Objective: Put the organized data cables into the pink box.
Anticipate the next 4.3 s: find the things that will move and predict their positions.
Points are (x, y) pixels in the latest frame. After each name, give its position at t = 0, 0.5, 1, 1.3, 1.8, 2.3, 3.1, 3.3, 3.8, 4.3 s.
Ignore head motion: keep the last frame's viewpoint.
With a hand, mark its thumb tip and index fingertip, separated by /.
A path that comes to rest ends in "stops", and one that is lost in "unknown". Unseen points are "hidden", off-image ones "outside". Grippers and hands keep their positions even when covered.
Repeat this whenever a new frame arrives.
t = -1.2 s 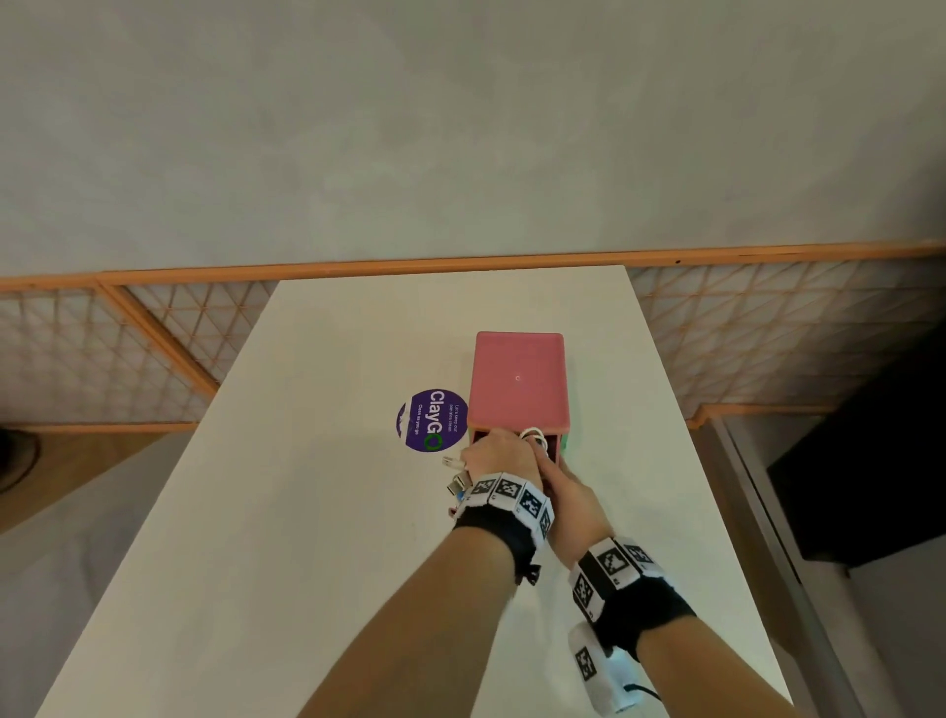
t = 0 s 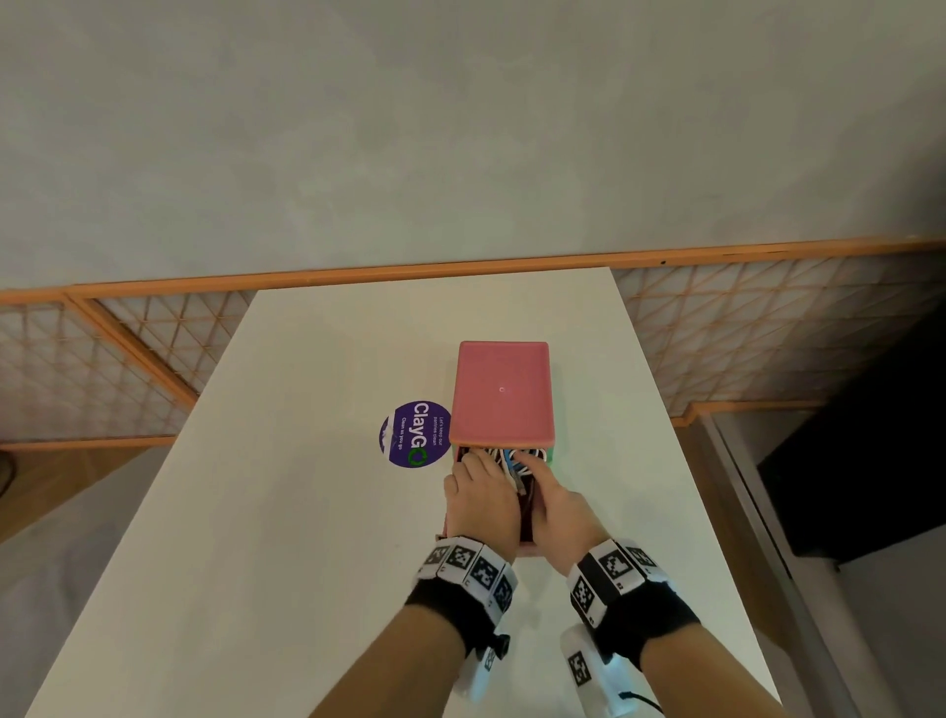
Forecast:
bundle of data cables: (507, 474) (506, 488) (501, 487) (494, 490) (490, 482) (487, 480) (485, 471) (489, 466) (484, 460) hidden
pink drawer with yellow handle: (511, 506) (511, 506) (511, 506) (511, 506) (511, 506) (468, 516) (447, 513) (448, 502) (422, 474) (438, 445)
left hand: (513, 537)/(475, 493) (501, 549)/(499, 489) (485, 486)/(485, 463) (494, 481)/(486, 466) (485, 465)/(457, 464) (479, 452)/(456, 458) (487, 447)/(460, 461) (482, 448)/(456, 393) (474, 483)/(477, 419) (464, 440)/(481, 420)
right hand: (536, 499)/(521, 451) (541, 505)/(521, 451) (538, 498)/(498, 461) (519, 502)/(498, 455) (500, 556)/(498, 478) (502, 553)/(495, 481) (499, 500)/(493, 447) (498, 496)/(494, 442) (497, 518)/(502, 463) (530, 462)/(510, 441)

